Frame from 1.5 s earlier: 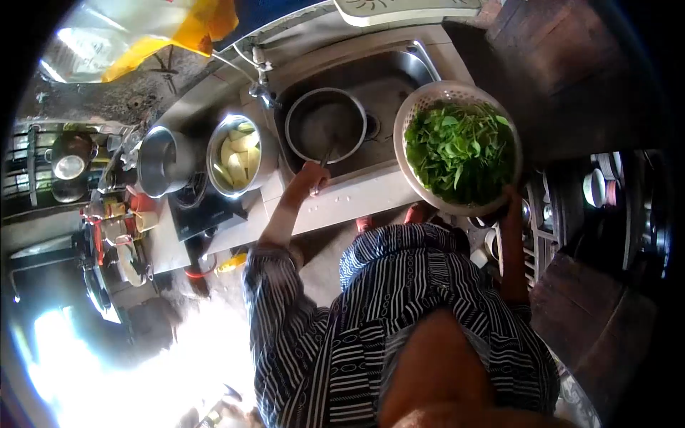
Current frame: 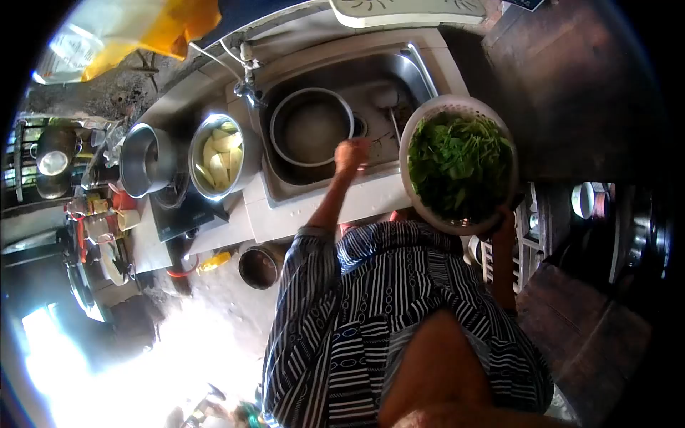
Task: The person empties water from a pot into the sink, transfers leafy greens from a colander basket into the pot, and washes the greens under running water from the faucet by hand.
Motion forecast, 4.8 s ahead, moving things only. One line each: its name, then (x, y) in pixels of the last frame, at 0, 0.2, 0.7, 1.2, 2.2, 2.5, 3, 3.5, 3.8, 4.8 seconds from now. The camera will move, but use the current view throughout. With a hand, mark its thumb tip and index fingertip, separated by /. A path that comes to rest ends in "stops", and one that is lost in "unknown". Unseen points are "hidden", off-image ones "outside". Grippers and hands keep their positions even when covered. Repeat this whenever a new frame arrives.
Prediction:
pink plastic colander basket: (459, 165) (457, 165) (461, 168) (457, 167) (454, 166) (454, 167) (463, 169) (472, 171) (479, 175) (470, 178)
bunch of leafy greens: (460, 166) (458, 167) (461, 170) (457, 168) (454, 166) (451, 169) (463, 172) (473, 173) (480, 177) (471, 180)
metal washing pot: (312, 127) (312, 127) (315, 130) (320, 128) (326, 124) (323, 130) (351, 121) (369, 107) (376, 103) (347, 102)
left hand: (368, 146)/(368, 153) (305, 162)/(311, 164) (302, 159)/(302, 153) (293, 143)/(289, 140) (297, 123)/(292, 112) (297, 141)/(295, 135) (331, 154)/(337, 155) (357, 148)/(366, 145) (372, 146)/(385, 141) (340, 145)/(343, 142)
right hand: (503, 208)/(500, 202) (500, 207)/(496, 203) (488, 220)/(495, 211) (496, 214)/(490, 209) (496, 212)/(492, 212) (499, 212)/(494, 208) (502, 213)/(496, 210) (505, 219)/(497, 211) (507, 225)/(502, 216) (508, 228)/(500, 220)

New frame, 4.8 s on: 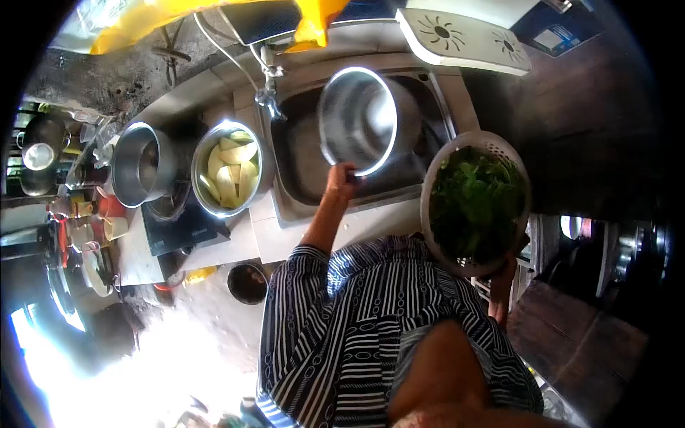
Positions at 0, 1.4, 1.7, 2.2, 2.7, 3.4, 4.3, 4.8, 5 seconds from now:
pink plastic colander basket: (475, 203) (405, 163) (410, 163) (412, 168) (416, 164) (427, 147) (409, 127) (411, 125) (404, 124)
bunch of leafy greens: (476, 205) (414, 160) (416, 161) (418, 165) (420, 161) (401, 136) (384, 136) stops
metal washing pot: (361, 121) (324, 143) stops
black smartphone: hidden (482, 165) (487, 171) (489, 181) (492, 172) (491, 159) (464, 124) (461, 110) (452, 102)
left hand: (351, 165)/(354, 162) (436, 185)/(404, 131) (436, 185)/(410, 133) (437, 191)/(406, 137) (420, 169)/(406, 131) (375, 122)/(372, 91) (332, 152)/(319, 129) (324, 138)/(322, 137) (348, 103)/(337, 79)
right hand: (509, 250)/(501, 243) (463, 192)/(467, 178) (469, 185)/(467, 177) (474, 192)/(473, 187) (472, 186)/(472, 180) (474, 164)/(477, 154) (450, 113)/(467, 94) (449, 113)/(470, 92) (441, 113)/(461, 87)

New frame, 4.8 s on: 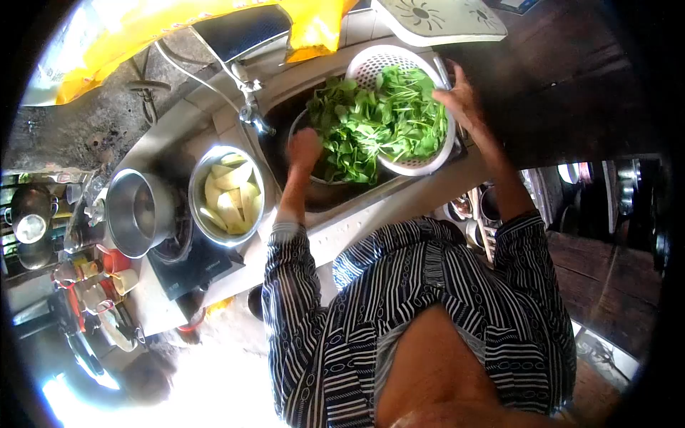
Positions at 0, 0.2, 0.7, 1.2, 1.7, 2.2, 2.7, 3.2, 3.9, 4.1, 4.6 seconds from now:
pink plastic colander basket: (400, 110) (395, 111) (387, 111) (373, 116) (372, 115) (379, 113) (409, 104) (424, 116) (418, 119) (399, 120) (384, 126)
bunch of leafy greens: (369, 126) (371, 123) (373, 127) (368, 130) (345, 138) (334, 141) (335, 147) (326, 141) (314, 140) (309, 141) (312, 145)
black smartphone: (446, 86) (436, 79) (422, 77) (400, 78) (399, 77) (421, 76) (470, 77) (498, 103) (487, 113) (461, 101) (440, 95)
left hand: (316, 142)/(313, 141) (331, 102)/(315, 81) (338, 153)/(335, 142) (362, 120)/(353, 103) (409, 134)/(392, 99) (325, 123)/(321, 111) (327, 152)/(325, 137) (362, 174)/(346, 144) (314, 163)/(317, 143) (320, 152)/(317, 138) (342, 139)/(342, 133)
right hand: (436, 91)/(450, 66) (429, 93)/(441, 63) (417, 93)/(430, 62) (398, 100)/(411, 63) (398, 102)/(410, 65) (413, 93)/(430, 64) (456, 89)/(469, 61) (483, 105)/(489, 87) (472, 113)/(481, 93) (450, 105)/(462, 80) (430, 110)/(440, 77)

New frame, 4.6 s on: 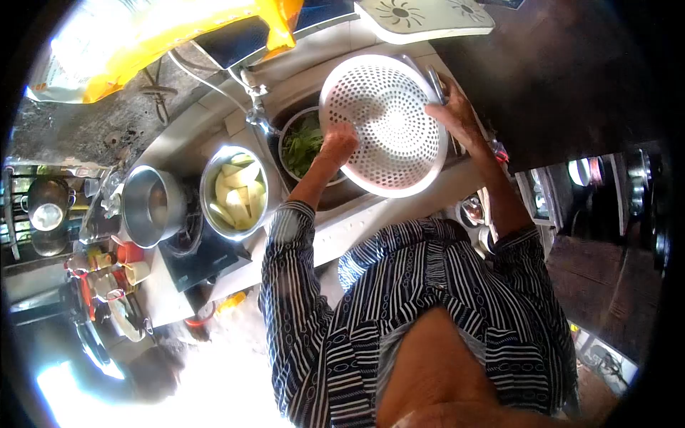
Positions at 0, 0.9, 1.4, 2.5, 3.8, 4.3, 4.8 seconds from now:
pink plastic colander basket: (384, 126) (417, 131) (442, 128) (449, 128) (456, 129) (447, 129) (449, 128)
bunch of leafy greens: (303, 146) (303, 146) (303, 146) (327, 147) (328, 145) (336, 149) (322, 141)
black smartphone: (438, 94) (482, 115) hidden hidden hidden (508, 143) (510, 146)
left hand: (348, 141)/(348, 135) (247, 121)/(255, 113) (252, 122)/(252, 117) (328, 165)/(324, 137) (328, 159)/(322, 146) (326, 140)/(326, 131) (351, 145)/(351, 135)
right hand: (428, 109)/(438, 76) (470, 116)/(475, 99) (498, 135)/(491, 134) (504, 144)/(503, 142) (510, 148)/(511, 139) (499, 142)/(500, 132) (504, 137)/(505, 130)

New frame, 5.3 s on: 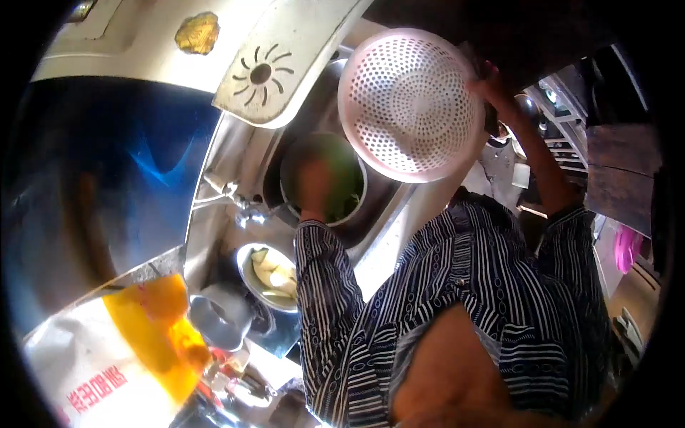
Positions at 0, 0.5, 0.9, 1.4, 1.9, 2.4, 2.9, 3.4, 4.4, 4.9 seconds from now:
pink plastic colander basket: (412, 105) (407, 106) (402, 107) (400, 107) (393, 109) (378, 120) (378, 120) (376, 130) (348, 227) (335, 251)
bunch of leafy greens: (335, 184) (334, 187) (316, 181) (317, 178) (322, 172) (316, 181) stops
metal bowl of pale vegetable slices: (272, 275) (272, 275) (272, 275) (272, 275) (272, 275) (272, 275) (272, 275) (281, 275) (291, 382) (273, 381)
black smartphone: (479, 77) (469, 68) (471, 71) (472, 77) (461, 71) (438, 78) hidden hidden hidden hidden
left hand: (329, 166)/(321, 156) (320, 167)/(311, 156) (353, 188)/(344, 174) (346, 182)/(339, 173) (337, 191)/(315, 178) (328, 193)/(322, 188) (292, 290)/(311, 275) (306, 285)/(300, 268) (315, 387)/(311, 375) (302, 375)/(293, 376)
right hand: (465, 83)/(463, 63) (460, 76)/(458, 59) (455, 80)/(449, 64) (455, 84)/(449, 72) (447, 75)/(440, 62) (435, 90)/(423, 76) (443, 96)/(425, 81) (447, 101)/(425, 90) (409, 183)/(389, 175) (396, 214)/(384, 208)

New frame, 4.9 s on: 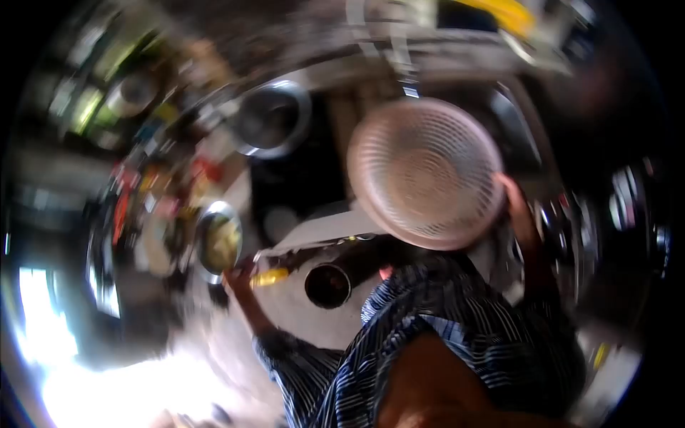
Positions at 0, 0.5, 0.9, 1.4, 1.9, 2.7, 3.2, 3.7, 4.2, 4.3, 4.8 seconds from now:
pink plastic colander basket: (426, 173) (411, 175) (432, 191) (408, 178) (482, 197) (391, 226) (387, 229) (387, 225) (392, 232) (394, 231) (394, 245)
black smartphone: hidden hidden (514, 194) (586, 230) (647, 223) hidden hidden hidden hidden hidden hidden
left hand: (253, 263)/(242, 257) (249, 252)/(270, 240) (374, 234)/(372, 204) (377, 234)/(379, 212) (454, 238)/(451, 222) (405, 288)/(385, 265) (396, 295)/(382, 274) (375, 285)/(354, 266) (377, 282)/(361, 270) (380, 280)/(364, 269) (375, 283)/(366, 275)
right hand: (498, 183)/(491, 175) (484, 184)/(474, 179) (496, 204)/(498, 189) (610, 229)/(593, 202) unknown

